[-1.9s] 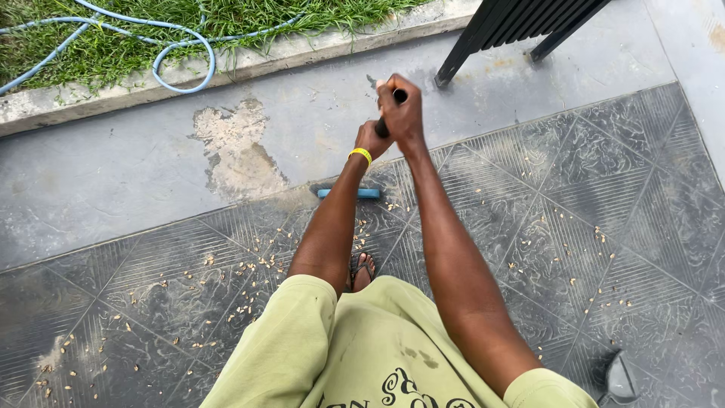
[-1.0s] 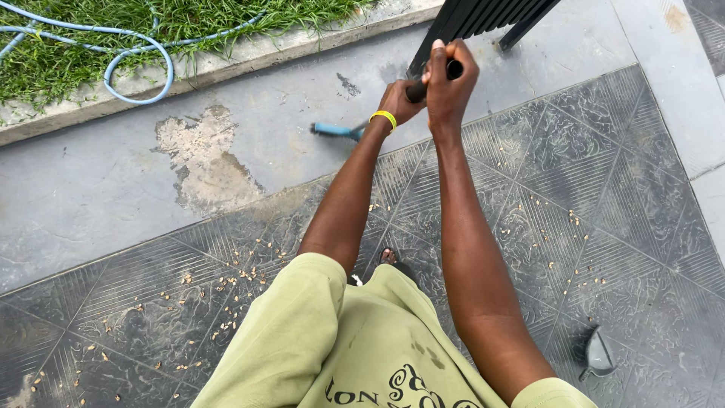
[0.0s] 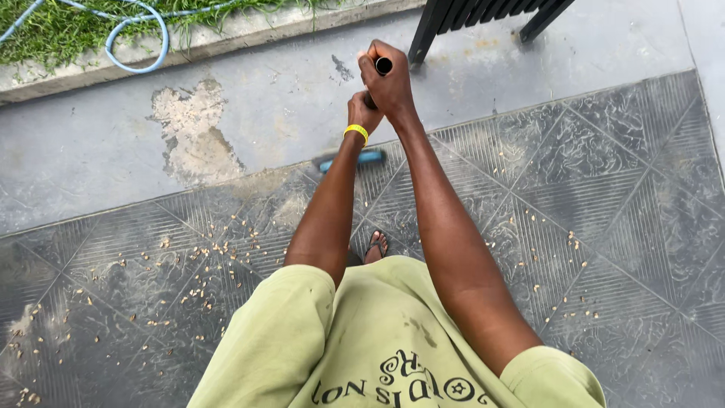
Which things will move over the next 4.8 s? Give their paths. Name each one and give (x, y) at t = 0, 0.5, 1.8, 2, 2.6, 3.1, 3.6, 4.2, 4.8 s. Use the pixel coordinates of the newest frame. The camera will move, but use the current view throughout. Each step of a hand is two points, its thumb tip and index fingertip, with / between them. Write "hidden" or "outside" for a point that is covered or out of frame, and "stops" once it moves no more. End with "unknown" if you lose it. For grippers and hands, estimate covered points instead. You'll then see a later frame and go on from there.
blue broom with black handle: (367, 110) (364, 119) (426, 137) (470, 132) (527, 127) (531, 112) (578, 94) (668, 84) (720, 85)
left hand: (386, 109)/(377, 111) (381, 108)/(378, 109) (450, 128)/(444, 128) (485, 124)/(470, 128) (536, 126)/(522, 127) (547, 115)/(541, 110) (588, 103)/(583, 97) (664, 86)/(652, 84) (711, 89)/(696, 85)
right hand: (362, 65)/(375, 81) (367, 85)/(380, 98) (448, 104)/(455, 122) (505, 68)/(508, 87) (577, 68)/(578, 88) (581, 69)/(579, 90) (640, 66)/(635, 85) outside outside

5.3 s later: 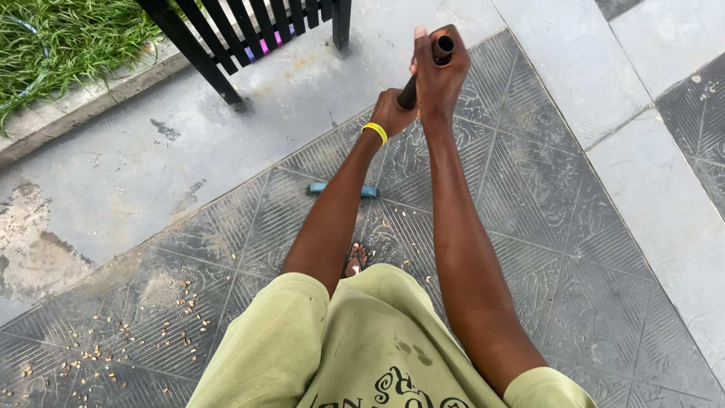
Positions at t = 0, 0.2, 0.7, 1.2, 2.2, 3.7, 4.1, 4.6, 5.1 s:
blue broom with black handle: (397, 112) (390, 93) (378, 114) (389, 134) (485, 155) (534, 207) (548, 205) (634, 215) (644, 245)
left hand: (420, 105)/(407, 109) (418, 88)/(407, 88) (407, 103)/(399, 102) (416, 131)/(408, 130) (495, 146)/(488, 150) (549, 202)/(534, 199) (558, 200)/(550, 195) (634, 205)/(623, 198) (642, 234)/(629, 230)
right hand: (419, 32)/(424, 54) (419, 29)/(426, 51) (400, 39)/(407, 59) (400, 89)/(407, 101) (527, 133)/(532, 149) (602, 170)/(604, 186) (604, 194)/(608, 208) outside outside

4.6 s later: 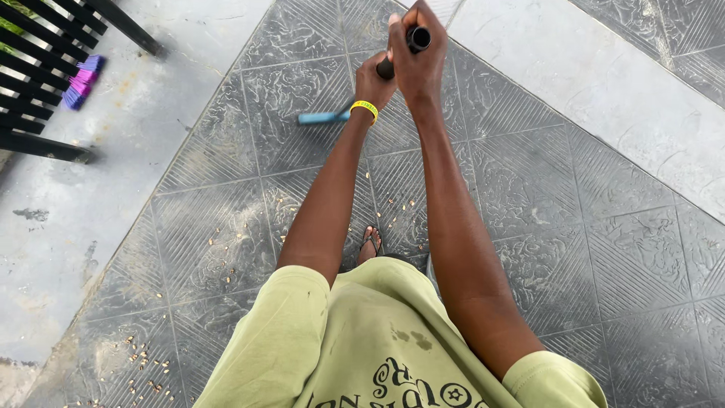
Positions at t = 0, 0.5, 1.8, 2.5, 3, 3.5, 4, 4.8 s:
blue broom with black handle: (375, 78) (410, 103) (423, 143) (497, 174) (507, 198) (498, 199) (478, 185) (363, 213)
left hand: (402, 67)/(392, 66) (432, 92)/(423, 94) (453, 132)/(445, 132) (513, 165)/(505, 160) (516, 188)/(504, 186) (509, 187)/(499, 187) (493, 178)/(483, 172) (390, 199)/(383, 196)
right hand: (392, 26)/(403, 43) (434, 27)/(442, 45) (464, 86)/(467, 104) (569, 138)/(560, 162) (574, 155)/(570, 173) (547, 173)/(547, 191) (520, 175)/(518, 193) (369, 191)/(374, 207)

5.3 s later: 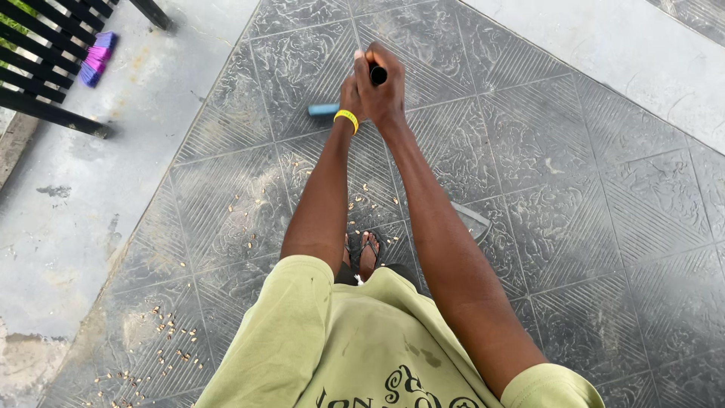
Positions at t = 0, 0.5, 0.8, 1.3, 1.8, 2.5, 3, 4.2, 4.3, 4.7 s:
blue broom with black handle: (359, 91) (323, 92) (293, 121) (239, 118) (185, 106) (150, 163) (104, 189) (31, 259) (26, 274) outside
left hand: (378, 81)/(373, 83) (347, 80)/(339, 81) (319, 110)/(313, 118) (273, 104)/(269, 105) (227, 90)/(221, 92) (186, 139)/(184, 144) (151, 157)/(148, 165) (73, 218)/(74, 224) (56, 232)/(69, 233) (54, 265)/(56, 270)
right hand: (358, 54)/(367, 73) (319, 32)/(329, 57) (267, 77)/(281, 93) (213, 88)/(228, 105) (127, 57)/(151, 79) (94, 146)/(119, 157) (1, 161)/(35, 176) outside outside outside

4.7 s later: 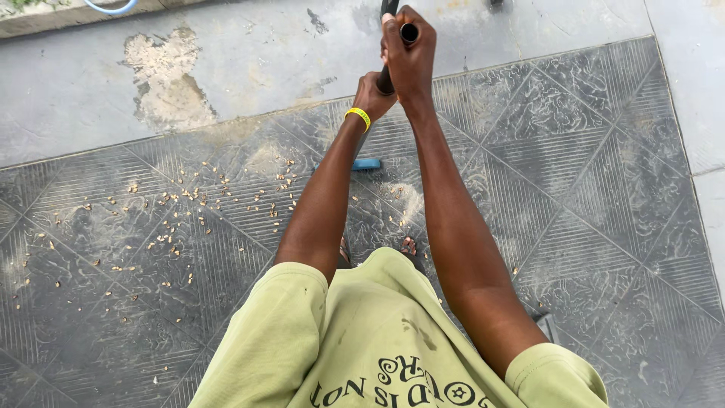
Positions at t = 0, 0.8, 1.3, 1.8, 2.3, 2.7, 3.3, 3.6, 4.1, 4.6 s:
blue broom with black handle: (378, 94) (339, 77) (318, 85) (248, 108) (222, 111) (187, 85) (109, 104) (108, 144) (75, 124) (26, 108)
left hand: (398, 92)/(391, 95) (363, 75)/(355, 71) (340, 78)/(334, 84) (279, 99)/(273, 105) (255, 106)/(253, 111) (226, 77)/(223, 82) (166, 93)/(162, 95) (150, 128)/(152, 130) (119, 104)/(127, 111) (89, 94)/(86, 92)
right hand: (386, 23)/(393, 42) (347, 11)/(356, 36) (307, 2)/(321, 28) (202, 44)/(219, 63) (181, 65)/(199, 81) (134, 25)/(155, 48) (10, 42)/(41, 67) (35, 111)/(57, 127) outside/(24, 103) outside

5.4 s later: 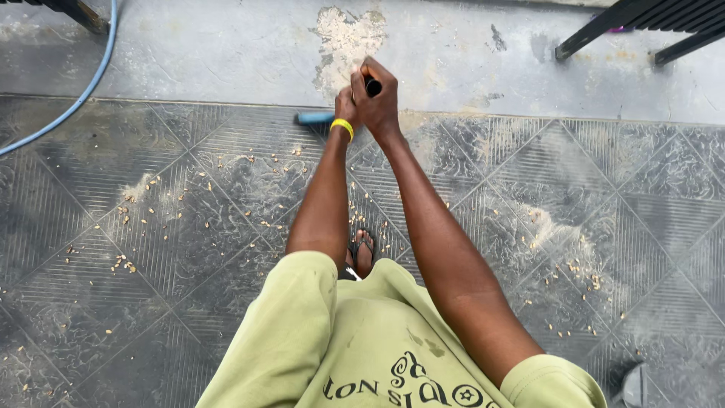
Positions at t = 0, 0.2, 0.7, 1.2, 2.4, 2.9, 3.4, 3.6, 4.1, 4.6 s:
blue broom with black handle: (350, 102) (355, 113) (328, 114) (282, 92) (176, 84) (154, 86) (98, 115) (58, 98) (31, 107) (29, 137)
left hand: (368, 92)/(370, 98) (376, 100)/(368, 104) (343, 105)/(339, 109) (299, 71)/(306, 80) (214, 72)/(213, 77) (194, 75)/(189, 80) (151, 104)/(150, 110) (119, 86)/(117, 89) (99, 101)/(94, 104) (85, 118)/(84, 124)
right hand: (355, 70)/(363, 86) (356, 53)/(363, 71) (317, 70)/(330, 85) (270, 60)/(284, 77) (126, 34)/(150, 55) outside/(99, 25) outside/(21, 66) outside outside outside

